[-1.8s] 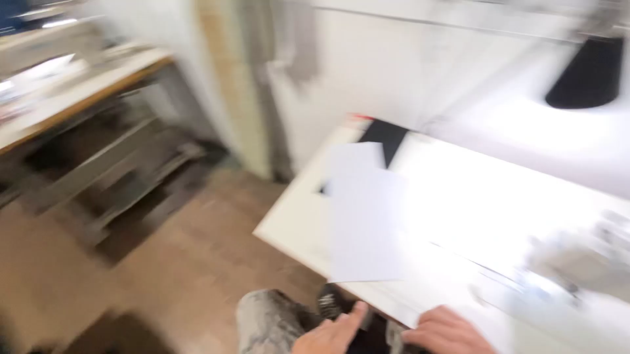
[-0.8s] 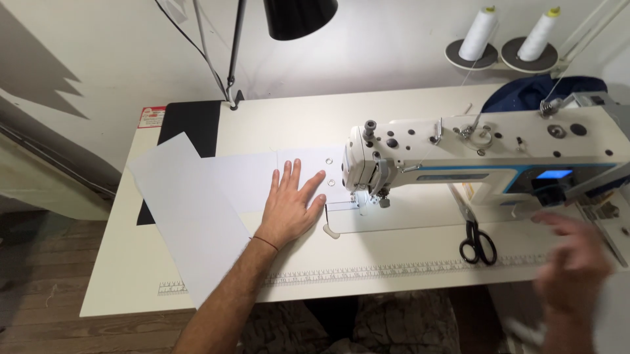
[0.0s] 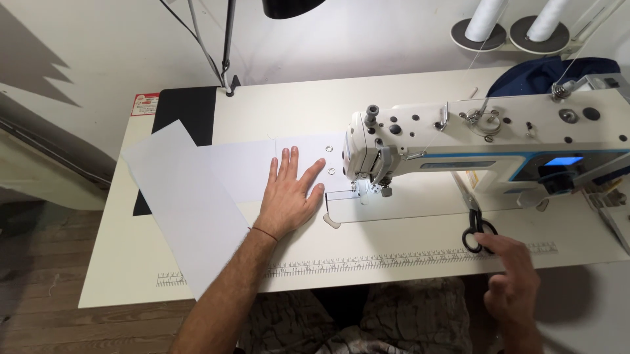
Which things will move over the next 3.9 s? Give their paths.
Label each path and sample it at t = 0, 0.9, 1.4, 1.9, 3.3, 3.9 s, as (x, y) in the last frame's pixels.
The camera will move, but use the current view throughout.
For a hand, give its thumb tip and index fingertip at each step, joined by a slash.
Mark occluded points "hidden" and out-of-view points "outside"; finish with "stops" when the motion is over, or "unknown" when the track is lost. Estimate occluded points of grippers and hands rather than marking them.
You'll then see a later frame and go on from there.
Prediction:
white fabric strip with two eyelets: (266, 167) (266, 167) (266, 167) (266, 167) (258, 200) (290, 273)
plain white fabric strip: (185, 206) (185, 206) (185, 206) (194, 197) (106, 144) (129, 155)
left hand: (320, 186)/(324, 160) (321, 183)/(323, 160) (323, 183)/(324, 159) (238, 231)/(219, 209) (39, 155)/(8, 134) (53, 153)/(46, 131)

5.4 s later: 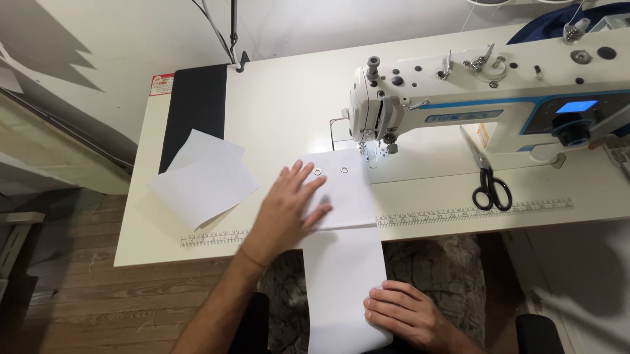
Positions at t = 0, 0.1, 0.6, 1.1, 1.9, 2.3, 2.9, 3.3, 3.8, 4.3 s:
white fabric strip with two eyelets: (342, 246) (342, 247) (342, 246) (342, 246) (341, 241) (339, 232) (338, 221) (336, 211) (335, 198) (334, 186)
left hand: (329, 209)/(326, 180) (339, 212)/(332, 177) (348, 229)/(336, 180) (381, 250)/(381, 215) (378, 241)/(379, 204) (376, 236)/(378, 197) (377, 228)/(380, 196) (379, 236)/(378, 200) (377, 230)/(378, 196) (377, 228)/(377, 193)
right hand: (382, 324)/(366, 315) (384, 327)/(365, 316) (378, 326)/(366, 318) (378, 326)/(366, 317) (379, 318)/(367, 311) (377, 313)/(365, 306) (370, 304)/(364, 298) (369, 295)/(363, 290) (372, 289)/(364, 283) (371, 283)/(363, 277)

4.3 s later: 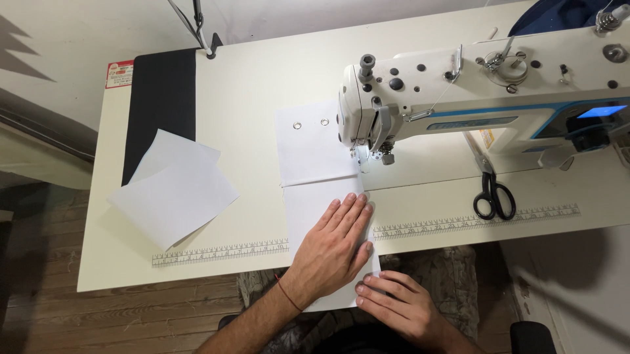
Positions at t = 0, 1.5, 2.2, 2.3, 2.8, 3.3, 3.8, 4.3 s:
white fabric strip with two eyelets: (324, 203) (324, 174) (322, 177) stops
left hand: (372, 244)/(372, 205) (370, 229)/(371, 190) (369, 231)/(367, 190) (368, 230)/(367, 189) (368, 234)/(367, 192) stops
right hand: (366, 307)/(358, 300) (396, 227)/(405, 195) (541, 183)/(560, 159) (534, 185)/(545, 162) (530, 180)/(531, 164) (528, 180)/(531, 164) (527, 180)/(540, 162) (527, 181)/(555, 158)

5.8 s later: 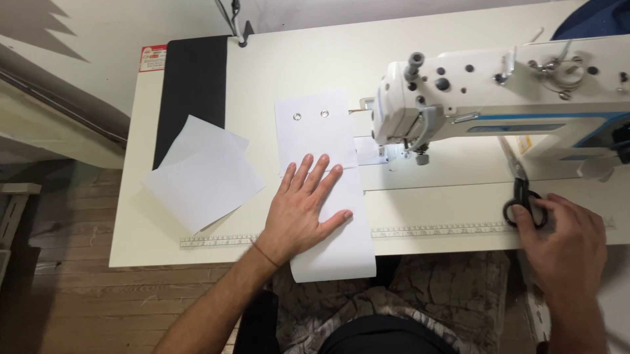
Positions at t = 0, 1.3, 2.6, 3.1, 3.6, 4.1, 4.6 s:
white fabric strip with two eyelets: (323, 185) (316, 184) (312, 186) (313, 185) (314, 187) (331, 196) (335, 206)
black-handled scissors: (520, 185) (388, 221) (405, 210) (403, 208) (425, 214) (402, 206) (362, 217)
left hand: (350, 213)/(340, 164) (315, 192)/(268, 161) (332, 187)/(335, 172) (333, 186)/(334, 172) (339, 187)/(336, 179) (296, 189)/(305, 189) (289, 210)/(286, 196)
right hand: (519, 213)/(540, 204) (397, 225)/(402, 267) (411, 246)/(440, 232) (411, 243)/(442, 235) (425, 258)/(468, 245) (399, 242)/(433, 233) (365, 255)/(372, 235)

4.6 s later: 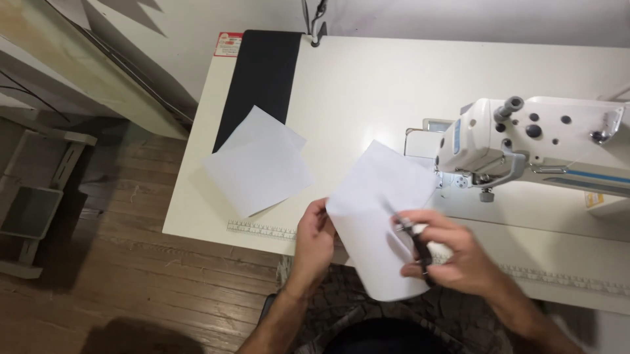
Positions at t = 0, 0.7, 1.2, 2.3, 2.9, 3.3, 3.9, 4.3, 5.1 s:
white fabric strip with two eyelets: (379, 216) (357, 234) (355, 229) (360, 227) (355, 227) (358, 228) (359, 206) stops
black fabric strip: (264, 81) (264, 81) (264, 81) (264, 81) (264, 81) (264, 81) (264, 81) (261, 75) (110, 75)
black-handled scissors: (411, 234) (377, 216) (368, 196) (371, 189) (376, 229) (407, 232) (551, 212) (567, 233) (567, 233)
left hand: (334, 212)/(332, 198) (324, 253)/(322, 240) (315, 229)/(313, 226) (320, 227)/(317, 224) (316, 227)/(315, 224) (316, 229)/(316, 225) (316, 156)/(312, 149) (254, 87)/(211, 79) (79, 47)/outside
right hand: (405, 270)/(415, 253) (398, 243)/(414, 235) (380, 228)/(403, 218) (384, 217)/(400, 205) (399, 261)/(411, 242) (427, 264)/(442, 251) (506, 233)/(518, 229) (346, 238)/(348, 199) (354, 221)/(357, 194)

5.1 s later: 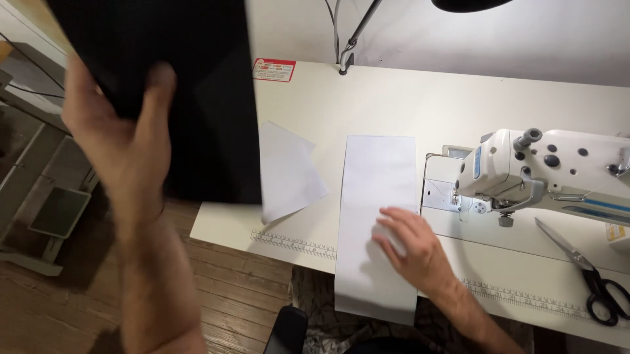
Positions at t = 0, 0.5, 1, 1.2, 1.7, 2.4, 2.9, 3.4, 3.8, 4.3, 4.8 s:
white fabric strip with two eyelets: (378, 226) (367, 228) outside outside (269, 228) (335, 238) (347, 254) (348, 268) (350, 271) (355, 269) (360, 257)
black fabric strip: (187, 93) (272, 276) (318, 273) (343, 264) (357, 257) (388, 197) (361, 216) (369, 232) (373, 234) (372, 233) (372, 228)
left hand: (167, 71)/(122, 33) (253, 251)/(256, 239) (300, 271)/(299, 244) (326, 264)/(320, 229) (327, 209)/(327, 198) (398, 228)/(389, 190) (421, 241)/(404, 209) (429, 260)/(402, 229) (440, 254)/(419, 248) (434, 246)/(416, 239) (437, 235)/(418, 218)
right hand: (372, 238)/(377, 213) (361, 172)/(379, 142) (443, 343)/(459, 326) (419, 309)/(414, 306) (364, 185)/(365, 179) (405, 229)/(414, 220) (449, 258)/(457, 244) (443, 278)/(445, 257) (443, 257)/(426, 251) (436, 250)/(420, 246) (435, 245)/(425, 237)

